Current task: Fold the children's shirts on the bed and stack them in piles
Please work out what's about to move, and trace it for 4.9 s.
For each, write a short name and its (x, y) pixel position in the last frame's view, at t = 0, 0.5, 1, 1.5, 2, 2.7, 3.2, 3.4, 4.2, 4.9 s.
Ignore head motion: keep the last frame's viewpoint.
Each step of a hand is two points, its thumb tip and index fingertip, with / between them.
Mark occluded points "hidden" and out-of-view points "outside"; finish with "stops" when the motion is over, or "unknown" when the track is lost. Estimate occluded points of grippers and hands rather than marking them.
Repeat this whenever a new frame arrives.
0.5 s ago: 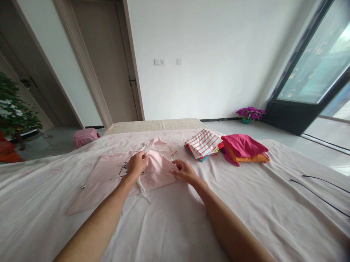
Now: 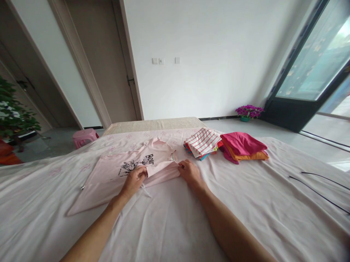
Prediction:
left hand: (146, 174)/(149, 175) (143, 181)/(148, 184) (140, 175)/(143, 170) (140, 177)/(145, 173) (135, 177)/(142, 173) (146, 179)/(148, 179) (150, 178)/(151, 179) (145, 175)/(144, 183) (142, 187)/(151, 181) (125, 200)/(135, 186)
right hand: (181, 167)/(178, 166) (175, 168)/(171, 169) (166, 175)/(166, 176) (168, 176)/(165, 174) (163, 178)/(160, 177) (167, 172)/(163, 169) (166, 169)/(164, 168) (167, 168)/(166, 165) (169, 170)/(165, 163) (172, 180)/(163, 169)

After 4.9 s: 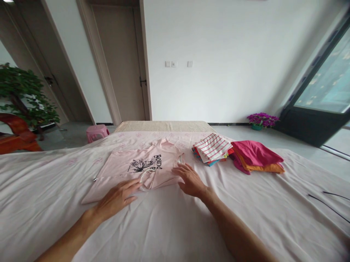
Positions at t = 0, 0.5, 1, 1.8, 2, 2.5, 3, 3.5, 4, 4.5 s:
pale pink T-shirt with black print: (142, 167) (141, 167) (143, 188) (145, 188) (146, 188) (145, 190) (145, 195) (148, 194) (149, 196) (145, 193)
left hand: (134, 197)/(144, 184) (95, 192)/(106, 188) (89, 230)/(103, 212) (125, 169)/(126, 160) (117, 165)/(120, 160) (111, 168)/(114, 167) (94, 194)/(107, 190) (139, 189)/(145, 181) (170, 172)/(167, 164) (161, 186)/(160, 173)
right hand: (180, 183)/(172, 170) (180, 177)/(177, 179) (190, 196)/(185, 195) (173, 159)/(172, 152) (177, 152)/(179, 150) (174, 151)/(173, 151) (179, 175)/(184, 177) (183, 171)/(181, 171) (179, 170)/(175, 167) (171, 169)/(168, 159)

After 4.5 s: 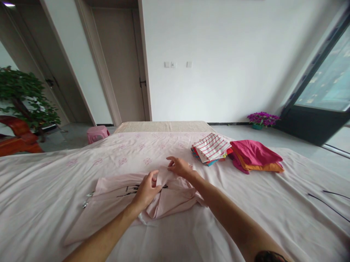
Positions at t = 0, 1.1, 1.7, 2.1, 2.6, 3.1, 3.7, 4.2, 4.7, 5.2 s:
pale pink T-shirt with black print: (143, 194) (141, 195) (142, 199) (143, 199) (140, 197) (140, 200) (140, 200) (134, 202) (134, 199) (136, 201)
left hand: (160, 186)/(158, 173) (151, 202)/(150, 203) (158, 186)/(157, 176) (160, 175)/(158, 169) (160, 211)/(166, 193) (145, 210)/(152, 193) (112, 201)/(113, 186) (98, 195)/(103, 192) (95, 190)/(87, 198) (98, 191)/(95, 195)
right hand: (170, 169)/(167, 160) (174, 197)/(173, 191) (179, 215)/(174, 215) (170, 209)/(170, 212) (176, 207)/(173, 206) (165, 210)/(164, 190) (161, 195)/(161, 184) (150, 196)/(153, 180) stops

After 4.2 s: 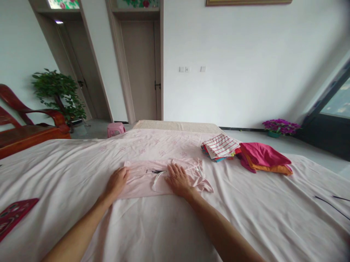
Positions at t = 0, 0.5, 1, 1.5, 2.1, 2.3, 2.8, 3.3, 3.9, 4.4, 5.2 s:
pale pink T-shirt with black print: (155, 179) (154, 179) (156, 180) (167, 180) (176, 176) (175, 176) (171, 178) (180, 176) (194, 171) (193, 172) (193, 175)
left hand: (128, 172)/(130, 171) (124, 168)/(117, 174) (128, 169)/(125, 172) (157, 159)/(155, 160) (170, 173)/(171, 164) (169, 175)/(170, 165) (156, 177)/(154, 173) (176, 172)/(176, 166) (195, 181)/(195, 170) (193, 187)/(194, 174) (166, 179)/(168, 172)
right hand: (167, 178)/(169, 166) (167, 178)/(169, 166) (167, 178)/(169, 166) (168, 177)/(170, 166) (175, 171)/(175, 163) (173, 173)/(174, 164) (169, 176)/(167, 173) (177, 167)/(175, 167) (205, 169)/(203, 161) (195, 174)/(195, 164) (204, 170)/(204, 164)

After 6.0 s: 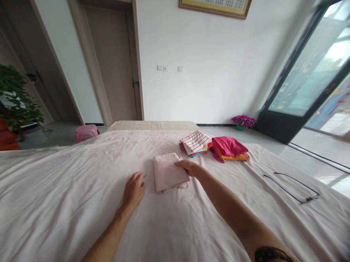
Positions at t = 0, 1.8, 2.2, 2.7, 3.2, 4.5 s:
pale pink T-shirt with black print: (170, 172) (230, 145) stops
white shirt with red stripes: (196, 142) (196, 142) (196, 142) hidden hidden (153, 156)
bright red shirt: (210, 145) (210, 145) (210, 145) hidden hidden (174, 147)
teal and orange striped shirt: (195, 155) (195, 155) (195, 155) hidden hidden (162, 177)
left hand: (143, 181)/(146, 174) (144, 180)/(147, 175) (144, 181)/(147, 175) (145, 181)/(148, 175) (147, 181)/(151, 174) (135, 168)/(134, 167)
right hand: (175, 165)/(173, 167) (228, 146)/(229, 146) (209, 157)/(210, 155) unknown

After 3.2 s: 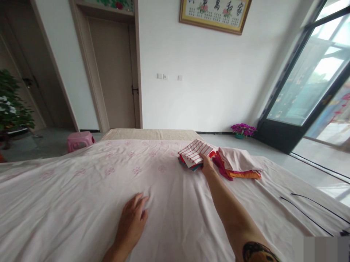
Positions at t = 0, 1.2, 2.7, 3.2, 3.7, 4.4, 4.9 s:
white shirt with red stripes: hidden (152, 181) hidden (2, 209) stops
white shirt with yellow trim: hidden (168, 205) (166, 188) (163, 195) (169, 198) hidden hidden
bright red shirt: hidden (179, 170) (179, 170) (179, 170) (179, 170) (169, 183) (165, 184)
left hand: (144, 209)/(149, 198) (129, 193)/(128, 192) unknown

